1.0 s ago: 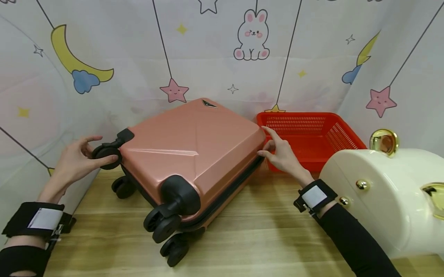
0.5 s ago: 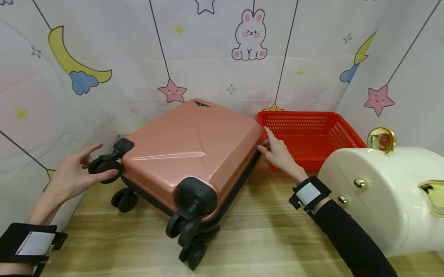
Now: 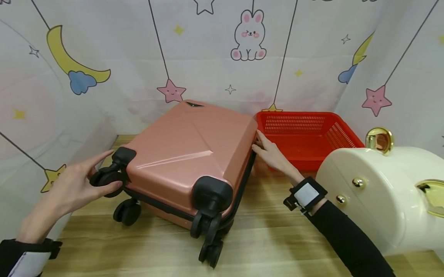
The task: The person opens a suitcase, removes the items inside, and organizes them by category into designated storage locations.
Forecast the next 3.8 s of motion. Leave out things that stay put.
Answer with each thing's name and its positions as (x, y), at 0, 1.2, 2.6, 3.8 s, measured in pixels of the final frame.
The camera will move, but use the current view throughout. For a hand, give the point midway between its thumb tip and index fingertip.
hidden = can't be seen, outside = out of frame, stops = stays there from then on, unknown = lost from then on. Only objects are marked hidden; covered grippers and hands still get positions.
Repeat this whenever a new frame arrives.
pink hard-shell suitcase: (190, 163) (197, 163) (197, 161) (169, 153)
left hand: (116, 168) (142, 164) (147, 171) (95, 138)
right hand: (251, 136) (245, 139) (246, 99) (250, 150)

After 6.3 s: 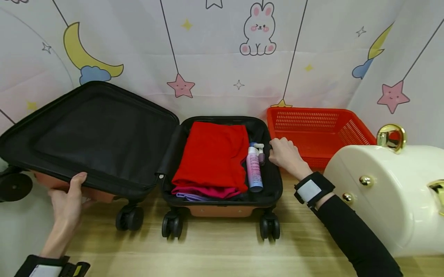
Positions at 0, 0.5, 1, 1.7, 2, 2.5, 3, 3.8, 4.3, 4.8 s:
pink hard-shell suitcase: (171, 159) (175, 159) (178, 159) (179, 162) stops
red folded garment: (213, 155) (213, 155) (213, 155) (213, 155) (213, 155) (213, 155) (213, 155) (213, 155) (213, 155) (227, 155)
left hand: (78, 172) (90, 174) (98, 177) (103, 182) (104, 184) (103, 184) (83, 189) (147, 153) (189, 138) (198, 145)
right hand: (267, 152) (270, 148) (273, 149) (274, 150) (274, 150) (274, 151) (274, 150) (273, 139) (263, 128) (251, 133)

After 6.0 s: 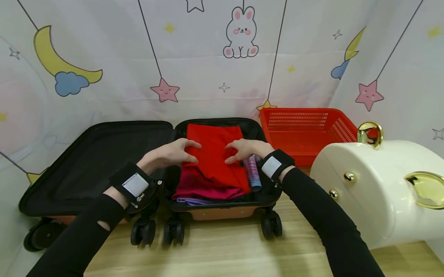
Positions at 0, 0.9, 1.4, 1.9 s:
red folded garment: (214, 156) (223, 135) (217, 124) (215, 124)
left hand: (197, 154) (212, 100) (205, 80) (194, 80)
right hand: (222, 155) (228, 124) unknown

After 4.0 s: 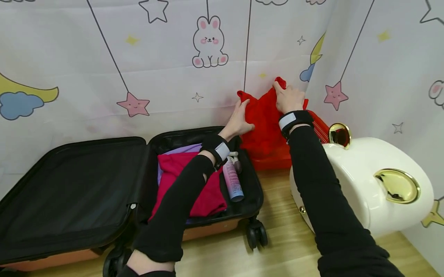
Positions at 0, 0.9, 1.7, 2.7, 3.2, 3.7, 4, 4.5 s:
red folded garment: (265, 125) (272, 137) (275, 144) stops
magenta folded garment: (194, 185) (194, 185) (194, 185) (194, 185) (182, 185) (181, 181) (179, 167) hidden
left hand: (247, 112) (257, 131) (252, 129) (170, 151) (168, 157) (180, 141) (181, 126) unknown
right hand: (272, 93) (283, 117) (283, 119) (203, 130) (188, 155) (185, 145) (189, 124) unknown

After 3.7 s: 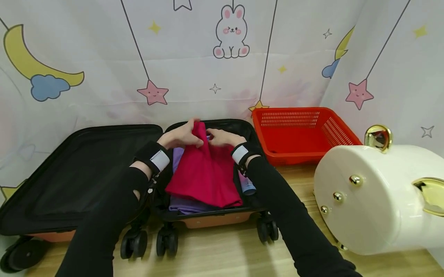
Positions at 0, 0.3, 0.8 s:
magenta folded garment: (204, 171) (205, 157) hidden
left hand: (197, 133) (200, 117) unknown
right hand: (201, 137) (207, 116) unknown

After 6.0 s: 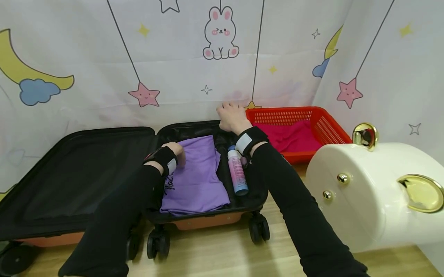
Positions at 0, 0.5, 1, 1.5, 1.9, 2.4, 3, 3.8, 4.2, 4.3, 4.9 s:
purple shirt with black lettering: (196, 175) (196, 175) (196, 175) (195, 174) (195, 174) (196, 173) (195, 171) (197, 153) (200, 147) (201, 146) hidden
left hand: (180, 164) (179, 168) (179, 171) (179, 170) (179, 166) (178, 146) (190, 147) (198, 122) (200, 118) (197, 114) unknown
right hand: (216, 116) (217, 123) (214, 126) (214, 127) (211, 132) (207, 145) (205, 135) (210, 104) (210, 114) (208, 113) unknown

